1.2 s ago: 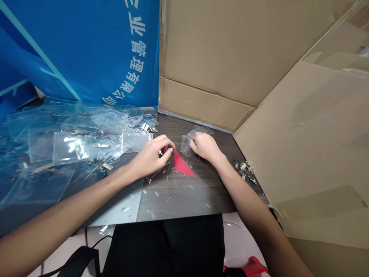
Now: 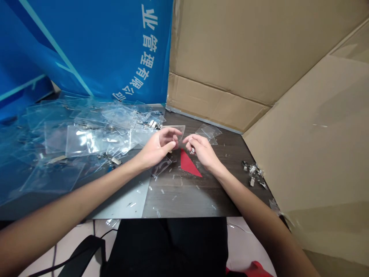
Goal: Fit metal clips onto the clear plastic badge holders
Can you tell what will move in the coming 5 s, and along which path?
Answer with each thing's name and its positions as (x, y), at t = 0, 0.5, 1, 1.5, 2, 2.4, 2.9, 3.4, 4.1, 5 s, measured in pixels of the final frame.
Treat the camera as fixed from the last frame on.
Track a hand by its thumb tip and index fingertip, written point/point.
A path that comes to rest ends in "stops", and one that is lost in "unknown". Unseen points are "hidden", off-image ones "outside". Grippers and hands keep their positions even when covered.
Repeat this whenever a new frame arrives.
clear plastic badge holder: (174, 137) (182, 141) (180, 137) (174, 142) (172, 148) stops
left hand: (178, 144)/(181, 137) (184, 164)/(190, 146) (176, 145)/(175, 142) (173, 148)/(174, 137) (175, 143)/(172, 136) stops
right hand: (186, 139)/(183, 145) (189, 139)/(189, 144) (184, 144)/(183, 151) (180, 150)/(176, 154) (184, 146)/(173, 141) (187, 148)/(177, 140) (185, 149)/(175, 140) (185, 150)/(175, 143) (180, 149)/(176, 148) (181, 148)/(176, 142)

